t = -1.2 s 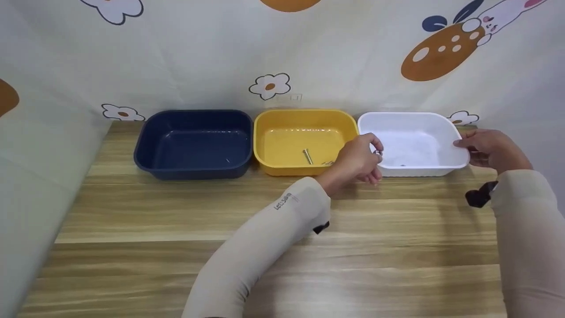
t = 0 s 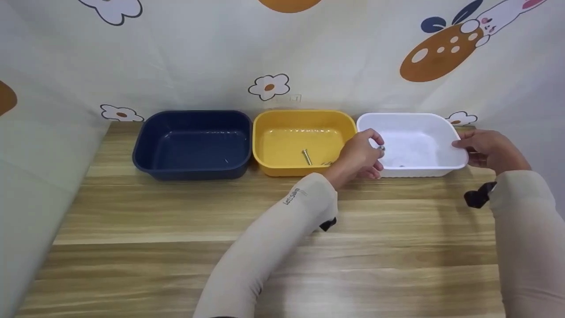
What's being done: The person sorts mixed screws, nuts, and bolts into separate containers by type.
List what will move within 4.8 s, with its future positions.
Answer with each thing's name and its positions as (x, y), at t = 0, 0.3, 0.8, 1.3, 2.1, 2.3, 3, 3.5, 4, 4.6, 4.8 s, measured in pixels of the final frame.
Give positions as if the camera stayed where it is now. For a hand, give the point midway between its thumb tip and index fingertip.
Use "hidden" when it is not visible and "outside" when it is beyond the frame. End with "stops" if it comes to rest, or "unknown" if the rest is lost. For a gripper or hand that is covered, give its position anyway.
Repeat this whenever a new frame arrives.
silver metal nut: hidden hidden (313, 181) (313, 181) (314, 182) (314, 183) (313, 184) (312, 189) (312, 190) (314, 191) (320, 192)
left hand: (380, 153) (379, 159) (368, 173) (347, 190) (318, 192) (316, 193) (312, 193) (309, 197) (309, 199) (313, 202) (319, 202)

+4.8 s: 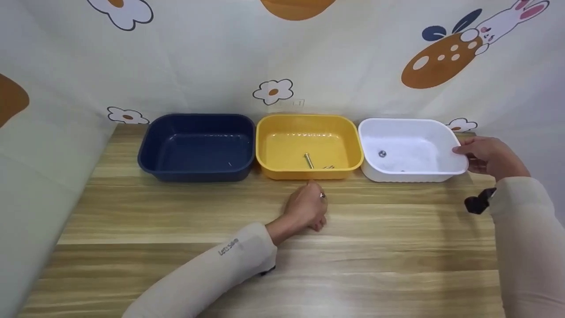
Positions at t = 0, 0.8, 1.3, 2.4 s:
silver metal nut: (322, 195) (374, 179) (385, 164) (384, 144)
left hand: (321, 205) (372, 188) (381, 169) (382, 150)

